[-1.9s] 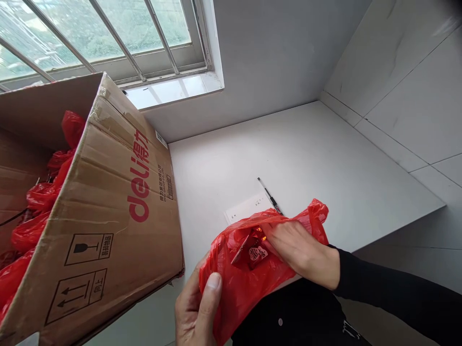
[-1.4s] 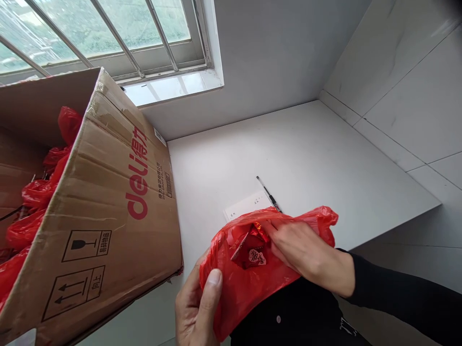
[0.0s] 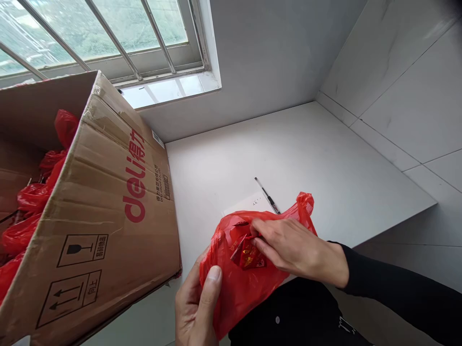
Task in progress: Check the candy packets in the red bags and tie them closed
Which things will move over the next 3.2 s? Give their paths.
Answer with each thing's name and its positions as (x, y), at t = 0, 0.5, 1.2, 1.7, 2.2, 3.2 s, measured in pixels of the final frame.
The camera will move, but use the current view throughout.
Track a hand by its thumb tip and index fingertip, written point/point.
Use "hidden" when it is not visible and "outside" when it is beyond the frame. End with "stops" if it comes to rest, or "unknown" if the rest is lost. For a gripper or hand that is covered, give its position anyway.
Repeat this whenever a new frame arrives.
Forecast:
left hand: (220, 262)/(219, 241) (212, 262)/(209, 241) (210, 260)/(204, 237) (212, 261)/(207, 239) (211, 261)/(208, 239) (210, 267)/(205, 247)
right hand: (260, 239)/(261, 242) (253, 223)/(250, 221) (269, 238)/(272, 246) (255, 245)/(248, 236) (256, 243)/(255, 234) (246, 246)/(241, 251)

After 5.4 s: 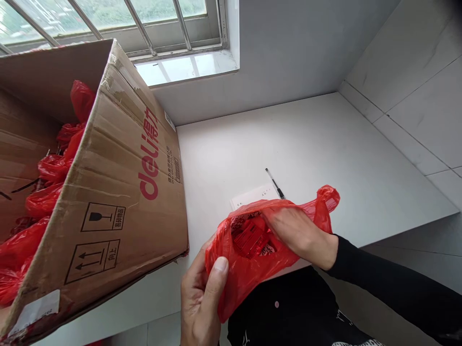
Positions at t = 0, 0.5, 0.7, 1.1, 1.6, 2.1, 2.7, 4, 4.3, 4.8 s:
red plastic bag of candy packets: (254, 250) (255, 252) (253, 252) (255, 251) (254, 253) (256, 251) (255, 250) (306, 317) (296, 302) (292, 297)
left hand: (224, 253)/(224, 228) (224, 252)/(224, 228) (225, 250)/(225, 227) (224, 249)/(219, 223) (224, 251)/(220, 225) (226, 251)/(223, 227) (226, 251)/(218, 224) (235, 326)/(174, 237) (302, 325)/(260, 239) (215, 276)/(252, 298)
right hand: (267, 225)/(259, 227) (269, 226)/(263, 222) (257, 249)/(245, 228) (264, 227)/(255, 223) (268, 252)/(256, 251) (283, 231)/(272, 230) (285, 248)/(286, 256) unknown

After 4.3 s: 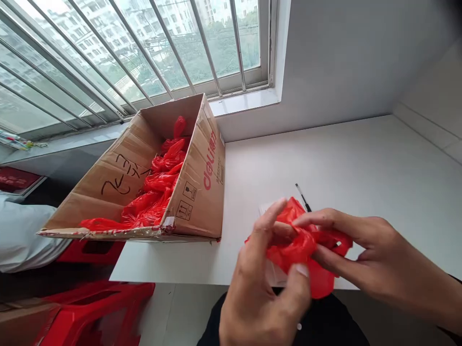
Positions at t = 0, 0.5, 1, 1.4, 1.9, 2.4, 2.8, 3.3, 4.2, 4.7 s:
red plastic bag of candy packets: (296, 250) (292, 242) (276, 254) (280, 240) (283, 242) (282, 236) (282, 231) (277, 230) stops
left hand: (299, 268)/(278, 208) (249, 222)/(268, 244) (327, 272)/(312, 245) (279, 225)/(294, 231) (275, 237)/(282, 230) (262, 229)/(270, 219) (261, 221)/(270, 202) (247, 236)/(247, 219) (279, 245)/(277, 218) (278, 239)/(277, 217)
right hand: (312, 248)/(295, 233) (326, 238)/(315, 203) (307, 281)/(275, 264) (304, 236)/(296, 236) (278, 210)/(264, 211) (277, 215)/(274, 217) (286, 206)/(284, 205) (298, 206)/(294, 204) (292, 229)/(281, 219) (284, 239)/(278, 215)

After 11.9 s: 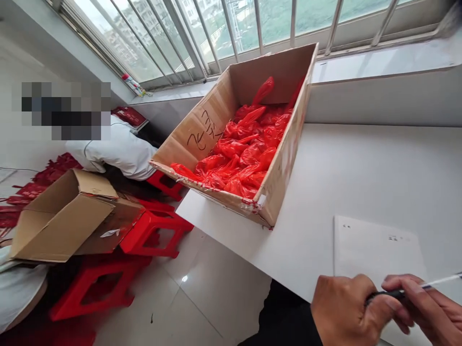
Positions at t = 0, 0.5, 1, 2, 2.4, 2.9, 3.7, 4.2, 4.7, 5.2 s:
black and clear pen: (411, 289) (449, 263) (392, 230) (390, 233) (385, 230) (389, 230) (338, 261) (337, 262) (366, 255) (424, 244)
pen cap: hidden (320, 263) (334, 260) (335, 258) (334, 259) (332, 258) (315, 267) (307, 251) (315, 251) (332, 259)
left hand: (405, 312)/(374, 314) (330, 271)/(327, 269) (332, 263)/(333, 265) (331, 258)/(335, 259) (330, 256)/(335, 258) (324, 255)/(333, 260) (308, 257)/(320, 265) (310, 248)/(314, 253) (318, 250)/(325, 251) (326, 256)/(336, 261)

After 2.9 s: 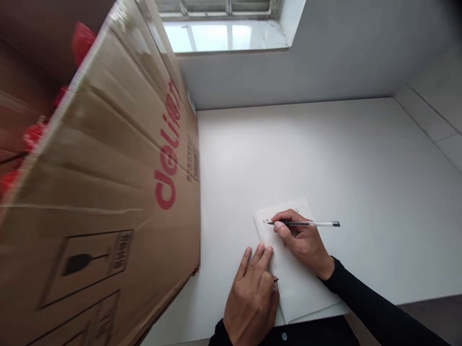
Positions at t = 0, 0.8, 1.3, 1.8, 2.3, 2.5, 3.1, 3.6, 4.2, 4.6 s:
black and clear pen: (304, 224) (282, 294) (281, 293) (301, 276) (329, 232) (310, 241) (301, 225) (299, 226) stops
pen cap: (275, 282) (264, 328) (250, 308) (258, 295) (276, 284) stops
left hand: (267, 282)/(276, 284) (254, 312)/(268, 319) (252, 296)/(258, 308) (260, 286)/(267, 291) (270, 282)/(280, 286) (270, 282)/(280, 285) (268, 280)/(279, 282) (266, 278)/(278, 280) stops
right hand: (277, 224)/(273, 224) (269, 269)/(251, 271) (266, 267)/(254, 272) (278, 259)/(268, 262) (314, 211)/(307, 203) (291, 226)/(287, 221) (279, 225)/(275, 223) (277, 225)/(273, 222) (275, 224)/(270, 222) (275, 224)/(270, 222)

